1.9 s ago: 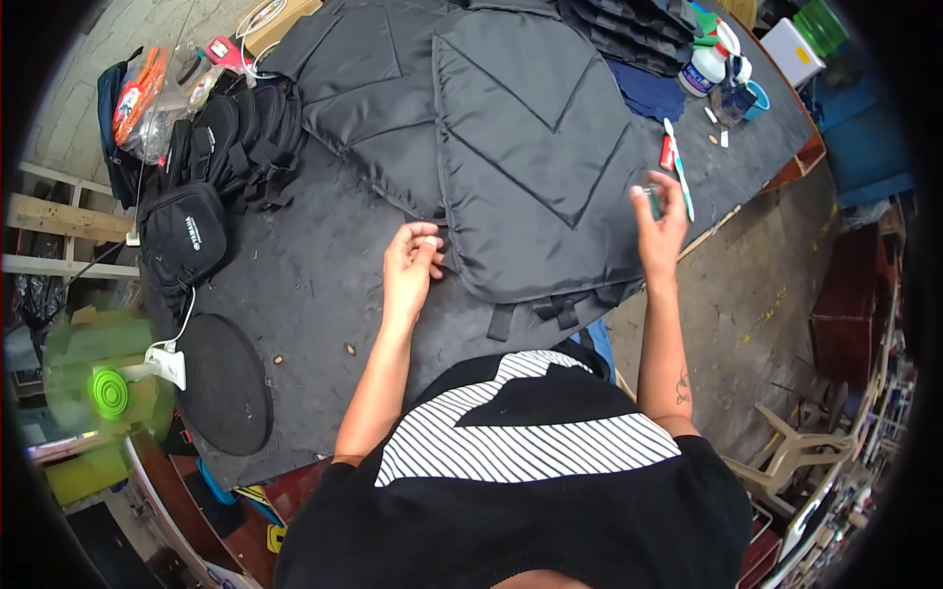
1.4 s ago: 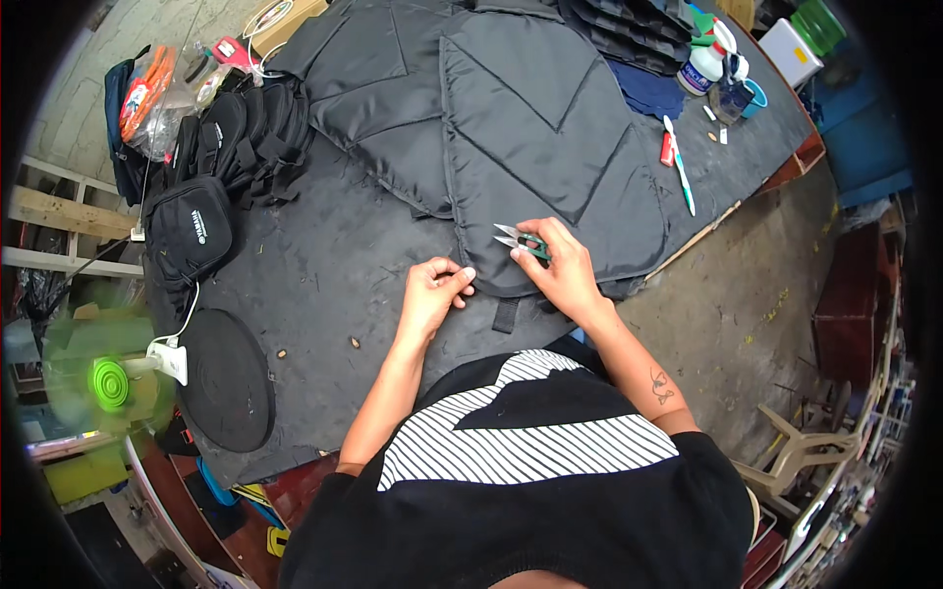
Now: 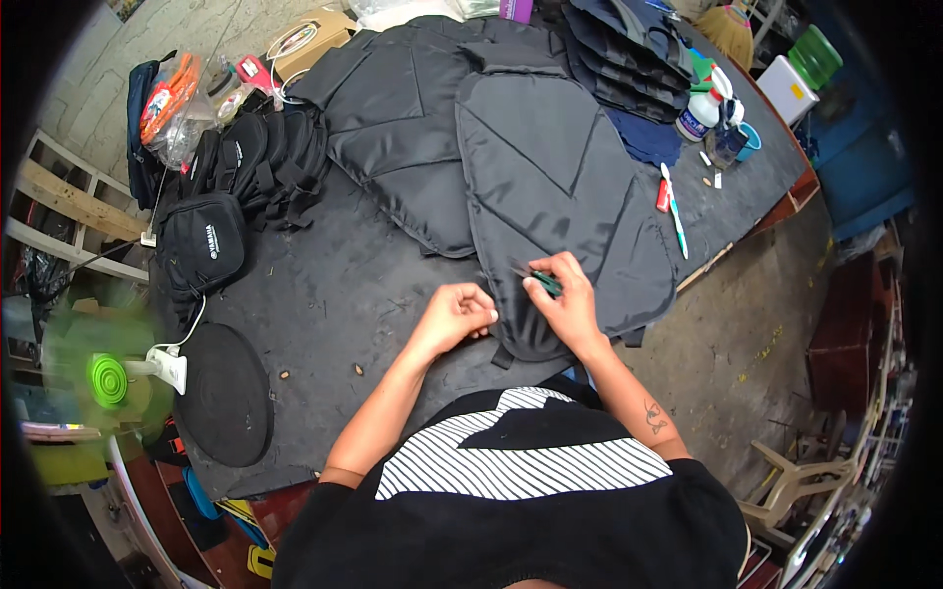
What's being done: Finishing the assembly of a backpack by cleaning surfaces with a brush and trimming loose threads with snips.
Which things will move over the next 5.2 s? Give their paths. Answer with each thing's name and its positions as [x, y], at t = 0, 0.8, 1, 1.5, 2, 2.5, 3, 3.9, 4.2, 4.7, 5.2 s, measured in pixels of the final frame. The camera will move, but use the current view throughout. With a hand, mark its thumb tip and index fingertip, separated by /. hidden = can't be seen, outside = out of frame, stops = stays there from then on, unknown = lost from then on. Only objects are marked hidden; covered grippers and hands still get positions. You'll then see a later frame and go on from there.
navy backpack panel with black lining and gray straps: [557, 214] [571, 207] stops
green-handled thread snips: [542, 280] [541, 288] [540, 295] [536, 305] [538, 305] [536, 312] [536, 313] [532, 283] [527, 274] [537, 260] [513, 210]
left hand: [493, 306]/[489, 303] [495, 260]/[497, 268] [495, 262]/[498, 270] [508, 265]/[511, 276] [509, 267]/[512, 277] [513, 272]/[512, 283] [510, 274]/[511, 283] [490, 263]/[493, 271] [491, 265]/[499, 274] [474, 257]/[478, 256] [480, 190]/[473, 192]
right hand: [530, 282]/[538, 267] [538, 284]/[535, 278] [547, 284]/[533, 291] [542, 284]/[529, 296] [542, 288]/[529, 300] [541, 291]/[527, 306] [540, 291]/[524, 306] [534, 290]/[540, 277] [531, 284]/[536, 271] [536, 270]/[543, 257] [514, 215]/[521, 200]

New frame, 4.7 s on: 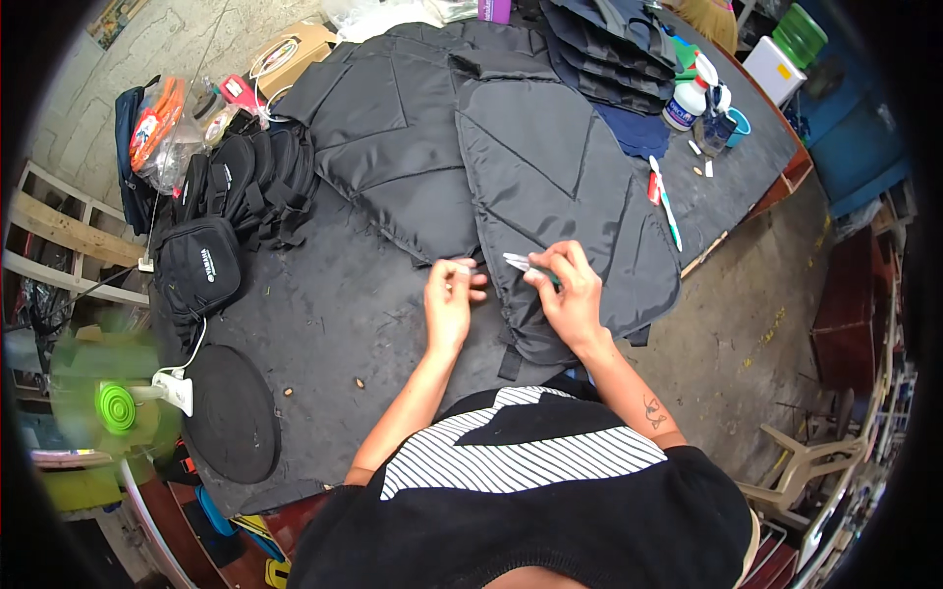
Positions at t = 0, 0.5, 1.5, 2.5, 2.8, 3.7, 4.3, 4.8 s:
green-handled thread snips: [528, 267] [501, 218] [495, 140] [484, 128] [510, 121] [510, 182] [477, 175] [575, 227]
left hand: [466, 267]/[470, 266] [467, 199]/[461, 203] [451, 108]/[452, 110] [451, 114]/[449, 122] [445, 150]/[436, 136] [455, 175]/[452, 180] [432, 156]/[436, 166] [489, 94]/[482, 79]
right hand: [527, 277]/[534, 263] [503, 223]/[508, 208] [492, 148]/[501, 139] [473, 125]/[482, 124] [495, 112]/[493, 114] [501, 182]/[510, 171] [472, 176]/[484, 167] [581, 203]/[573, 212]

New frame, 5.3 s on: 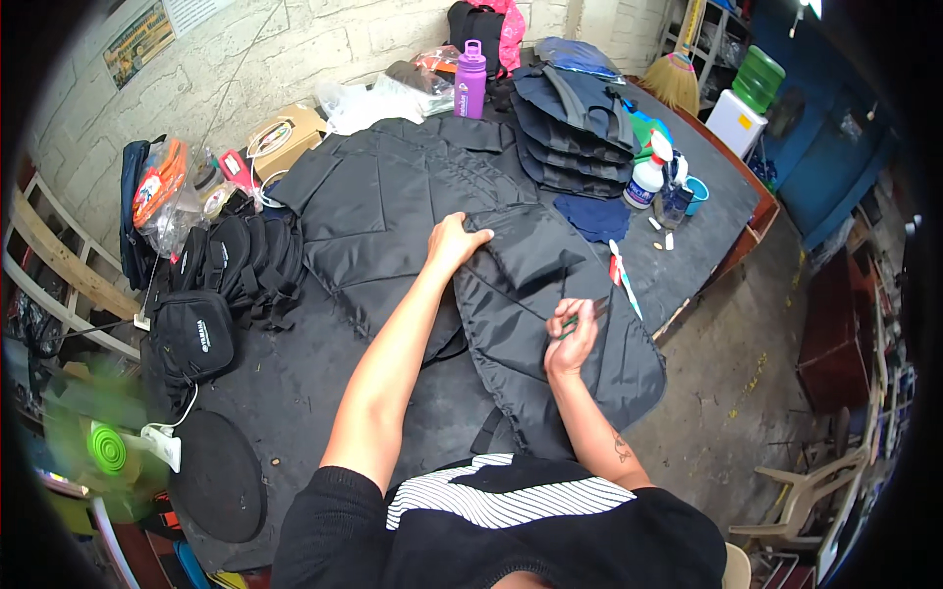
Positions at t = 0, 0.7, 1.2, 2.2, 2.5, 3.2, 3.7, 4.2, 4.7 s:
navy backpack panel with black lining and gray straps: [545, 321] [525, 327] [535, 327] [541, 320] [545, 310] [630, 133] [494, 268] [470, 329] [469, 311]
green-handled thread snips: [567, 324] [517, 216] [522, 223] [607, 218] [600, 207] [795, 67] [583, 173] [512, 309] [528, 308]
left hand: [489, 233]/[454, 214] [432, 227]/[427, 195] [472, 247]/[465, 232] [447, 275]/[419, 256] [474, 253]/[471, 264] [474, 200]/[451, 174] [390, 334]/[388, 311] [461, 233]/[467, 215] [482, 199]/[504, 176]
right hand: [594, 300]/[576, 312] [498, 241]/[501, 220] [502, 250]/[501, 224] [577, 222]/[600, 214] [569, 212]/[592, 202] [770, 67]/[765, 51] [579, 180]/[583, 168] [495, 304]/[496, 304] [513, 300]/[511, 299]

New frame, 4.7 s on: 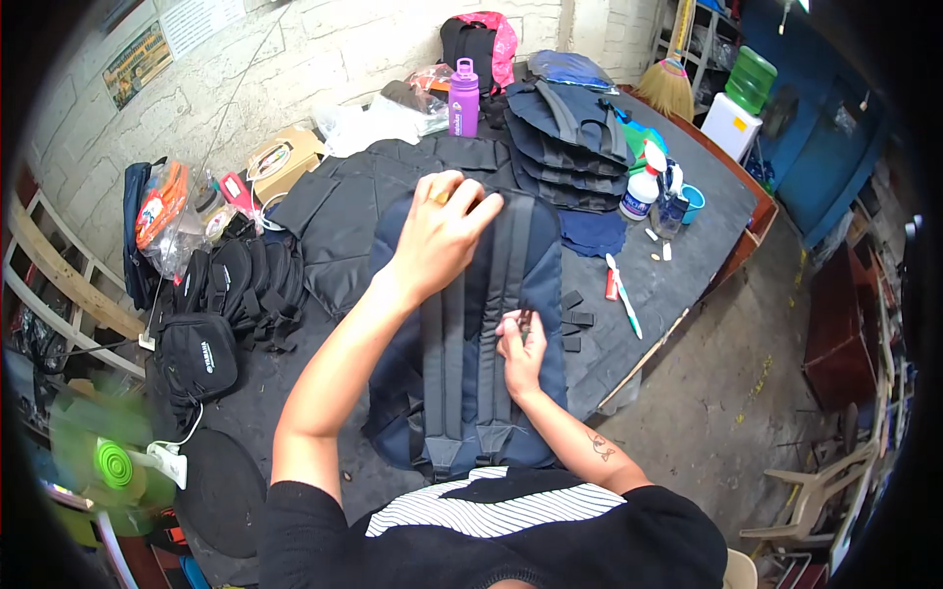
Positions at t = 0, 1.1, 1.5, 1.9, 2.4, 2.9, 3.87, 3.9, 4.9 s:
green-handled thread snips: [525, 325] [561, 210] [568, 208] [542, 210] [517, 207] [544, 208] [504, 210] [503, 210] [527, 206]
left hand: [475, 221]/[495, 198] [523, 196]/[509, 186] [506, 179]/[493, 180] [495, 178]/[484, 184] [498, 182]/[488, 186] [451, 153]/[450, 169] [468, 177]/[462, 178] [468, 177]/[462, 178] [404, 176]/[407, 177]
right hand: [510, 318]/[508, 317] [536, 205]/[535, 206] [549, 198]/[562, 189] [534, 209]/[546, 206] [512, 211]/[529, 211] [512, 224]/[522, 186] [499, 214]/[513, 202] [497, 214]/[512, 202] [483, 239]/[504, 184]

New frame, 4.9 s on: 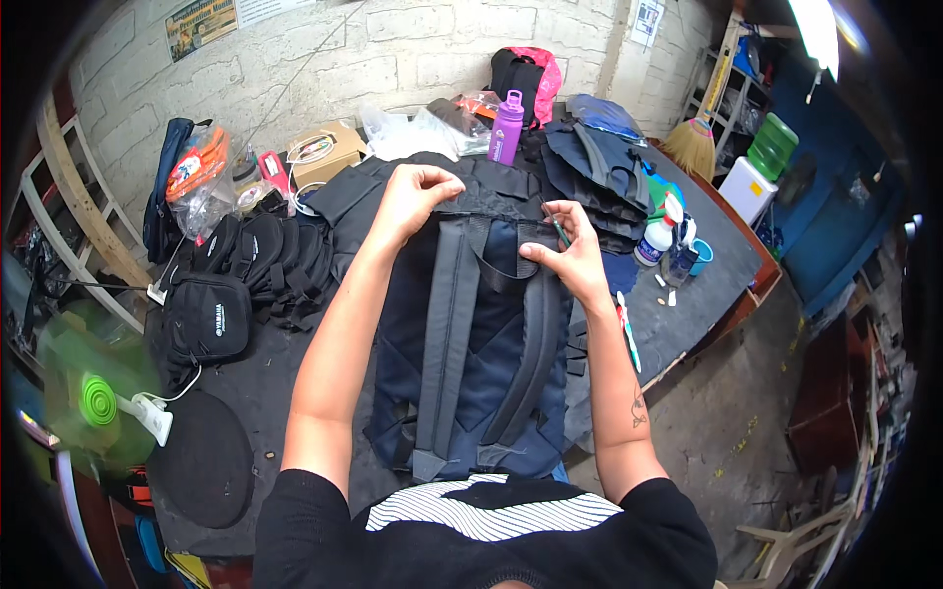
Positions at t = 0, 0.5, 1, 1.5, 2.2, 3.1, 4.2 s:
green-handled thread snips: [561, 231] [568, 233] [512, 237] [497, 228] [517, 217] [519, 221] [525, 225]
left hand: [457, 186]/[458, 187] [464, 221]/[460, 214] [479, 207]/[474, 212] [479, 209]/[471, 214] [476, 211]/[471, 212] [469, 204]/[464, 212] [466, 258]/[463, 256]
right hand: [519, 254]/[544, 209] [533, 244]/[555, 210] [503, 239]/[519, 234] [492, 234]/[510, 232] [504, 225]/[523, 208] [507, 226]/[522, 220] [503, 222]/[521, 208]

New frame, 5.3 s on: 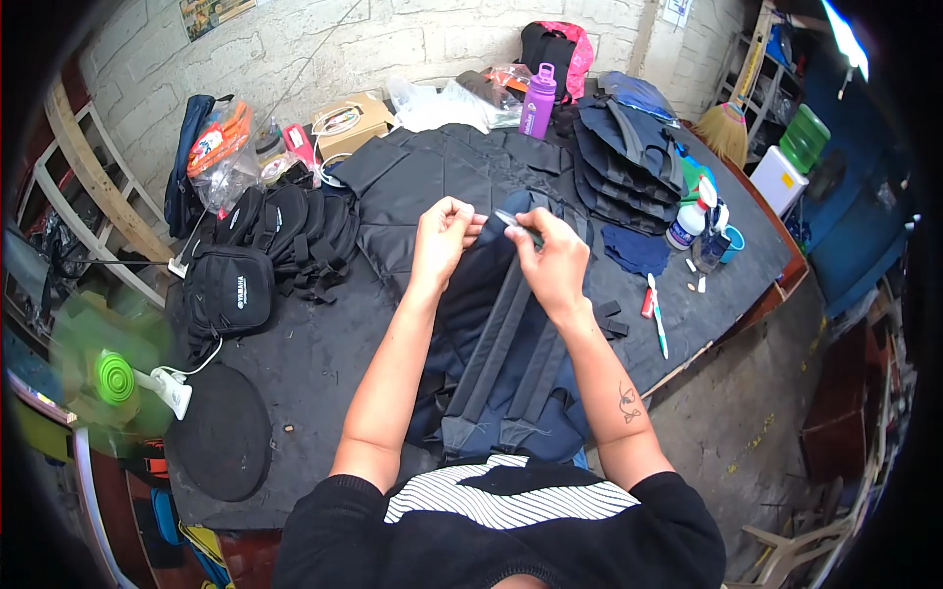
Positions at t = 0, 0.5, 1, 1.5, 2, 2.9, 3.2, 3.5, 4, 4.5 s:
navy backpack panel with black lining and gray straps: [501, 331] [503, 324] [499, 329] [495, 328] [495, 328] [495, 328] [511, 308] [492, 209] [494, 245] [494, 245]
green-handled thread snips: [517, 225] [523, 251] [500, 250] [477, 289] [443, 297] [475, 276] [593, 303] [567, 287] [525, 293] [524, 292]
left hand: [473, 206]/[478, 216] [464, 223]/[465, 223] [457, 233]/[467, 240] [432, 272]/[430, 281] [421, 290]/[423, 290] [416, 290]/[410, 288] [452, 289]/[437, 300] [432, 206]/[432, 211] [404, 296]/[412, 287] [430, 325]/[430, 332]
right hand: [512, 232]/[526, 222] [510, 254]/[521, 243] [492, 256]/[505, 244] [471, 297]/[481, 280] [446, 307]/[454, 294] [476, 288]/[489, 277] [577, 291]/[590, 281] [547, 287]/[565, 269] [511, 303]/[531, 282] [510, 302]/[530, 281]

